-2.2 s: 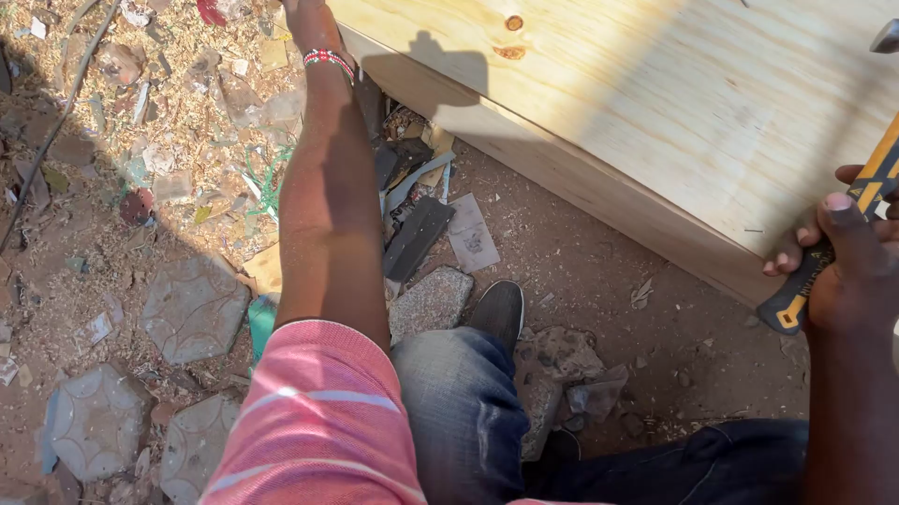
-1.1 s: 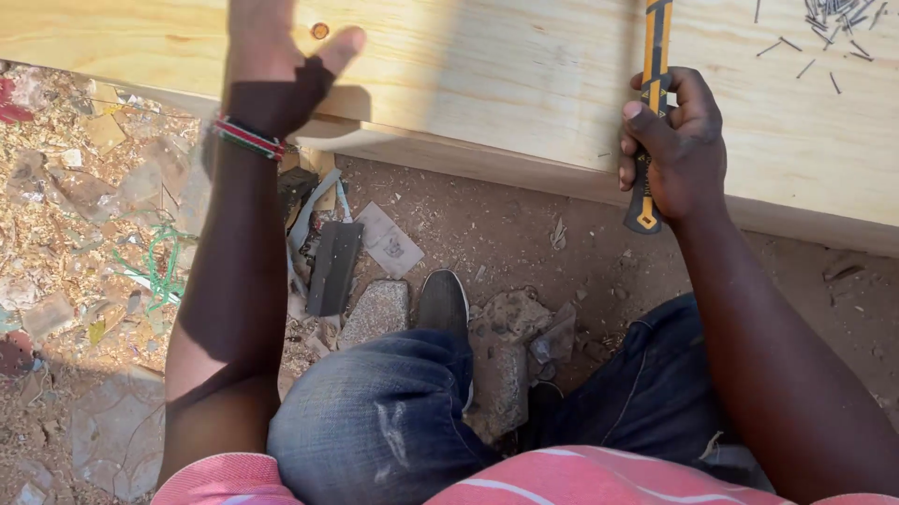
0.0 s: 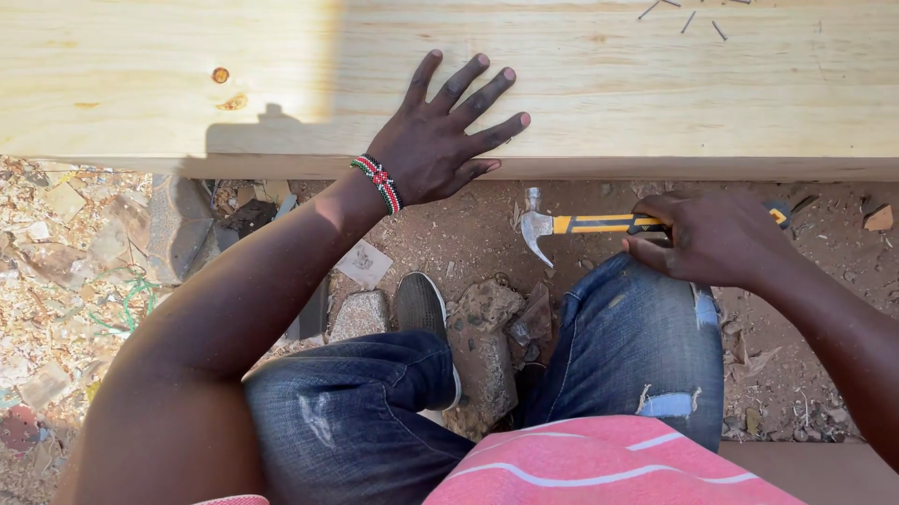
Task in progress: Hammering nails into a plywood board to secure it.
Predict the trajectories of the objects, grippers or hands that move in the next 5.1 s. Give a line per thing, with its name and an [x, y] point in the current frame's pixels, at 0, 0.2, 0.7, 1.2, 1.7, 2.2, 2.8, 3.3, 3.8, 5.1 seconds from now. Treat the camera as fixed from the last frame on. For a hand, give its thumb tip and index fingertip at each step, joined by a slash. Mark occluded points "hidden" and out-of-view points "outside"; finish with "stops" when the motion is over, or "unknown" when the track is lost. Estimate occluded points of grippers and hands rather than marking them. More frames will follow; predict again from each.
claw hammer with yellow and black handle: [632, 223] [626, 201] [595, 242] [610, 222] outside [865, 42] [597, 186] [576, 186] [535, 54] [581, 73]
left hand: [500, 166]/[525, 115] [505, 173]/[521, 117] [501, 171]/[522, 120] [501, 168]/[517, 116] [501, 160]/[517, 110] [501, 158]/[514, 101] [500, 167]/[512, 118] [496, 168]/[510, 115] [503, 168]/[518, 114] [201, 85]/[108, 91]
right hand: [631, 248]/[648, 215] [618, 222]/[647, 200] [610, 258]/[619, 235] [615, 241]/[636, 217] [868, 72]/outside [857, 37]/[862, 27] [599, 215]/[599, 232] [575, 218]/[587, 233] [518, 79]/[534, 79] [560, 75]/[559, 79]

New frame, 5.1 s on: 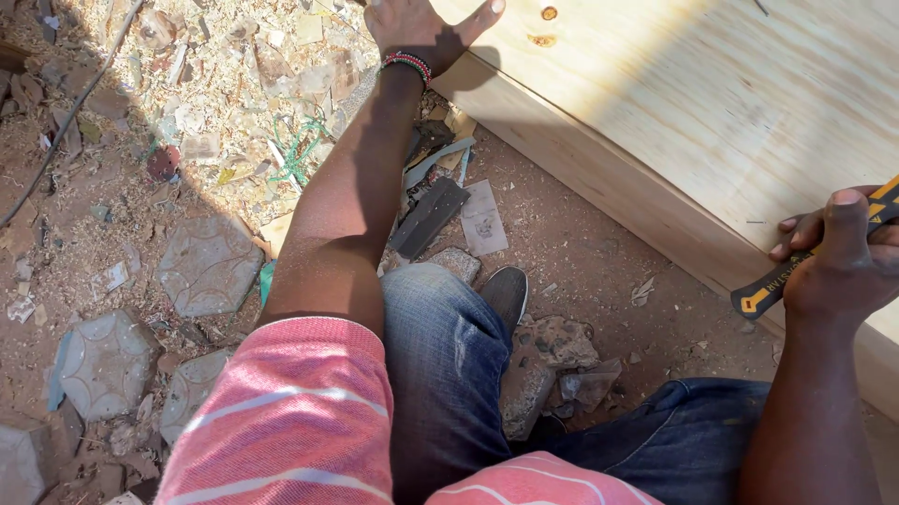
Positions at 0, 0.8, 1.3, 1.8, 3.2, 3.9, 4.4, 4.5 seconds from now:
claw hammer with yellow and black handle: [879, 208] [875, 175] [889, 183] [881, 182] [824, 70] [867, 194] [806, 203] [803, 204]
left hand: [495, 11]/outside outside outside outside outside outside outside [348, 2]/[361, 3]
right hand: [856, 197]/[846, 199] [826, 181]/[832, 196] [843, 189]/[838, 200] [826, 200]/[832, 211] [804, 91]/[843, 71] [816, 221]/[869, 219] [765, 228]/[804, 231] [763, 231]/[799, 237]

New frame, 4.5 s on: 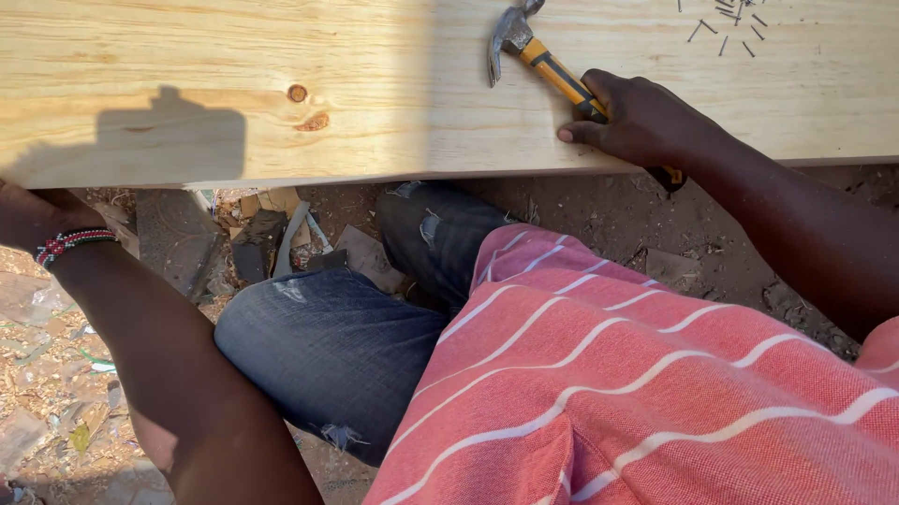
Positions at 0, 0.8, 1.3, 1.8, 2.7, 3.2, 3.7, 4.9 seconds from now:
claw hammer with yellow and black handle: [576, 93] [569, 89] [575, 93] [636, 59] [706, 167] [629, 72] [621, 86] [642, 82]
left hand: outside/[9, 160] outside outside outside outside/[5, 143] outside outside [276, 124]/[293, 109]
right hand: [564, 136]/[591, 119] [560, 136]/[590, 120] [565, 135]/[593, 118] [613, 86]/[627, 91] [684, 174]/[688, 184] [603, 85]/[611, 87] [598, 101]/[599, 98] [618, 100]/[619, 94]

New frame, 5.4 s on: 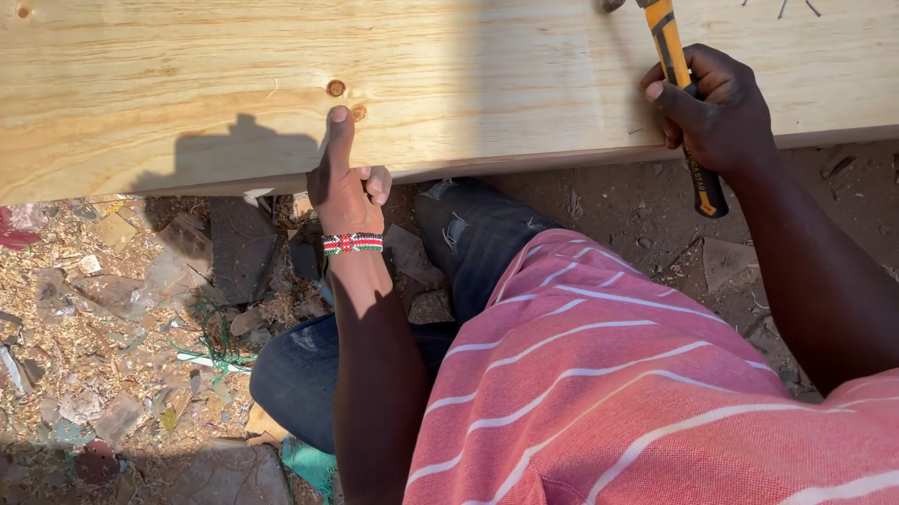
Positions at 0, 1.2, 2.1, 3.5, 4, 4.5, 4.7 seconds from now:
claw hammer with yellow and black handle: [677, 76] [634, 105] [671, 89] [705, 205] [690, 209] [706, 159] [697, 164]
left hand: [336, 114]/[344, 104] [327, 120]/[362, 156] [616, 135]/[610, 129] [606, 141]/[604, 139] [604, 143]/[604, 139] [600, 168]/[619, 124] [596, 163]/[620, 112]
right hand: [652, 94]/[652, 85] [615, 141]/[628, 122] [642, 113]/[646, 95] [681, 228]/[699, 233] [671, 229]/[689, 241] [682, 179]/[690, 191] [682, 184]/[684, 198]

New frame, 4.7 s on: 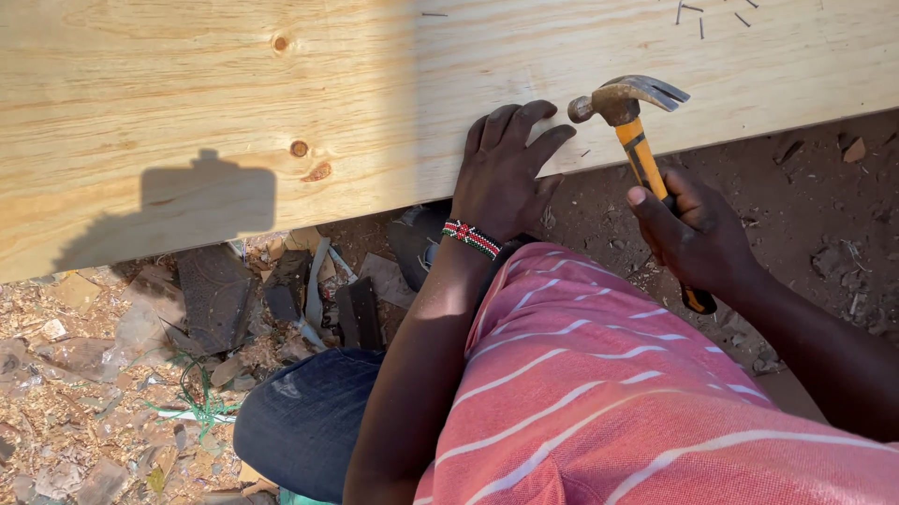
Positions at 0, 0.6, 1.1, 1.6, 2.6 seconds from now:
claw hammer with yellow and black handle: [649, 174] [641, 105] [634, 107] [637, 120] [626, 117]
left hand: [553, 181]/[567, 131] [179, 263]/[185, 273] [6, 295]/outside outside/[19, 288] outside/[33, 274]
right hand: [638, 195]/[642, 208] [617, 114]/[627, 117] [613, 115]/[619, 123] [616, 126]/[621, 133] [606, 131]/[614, 134]

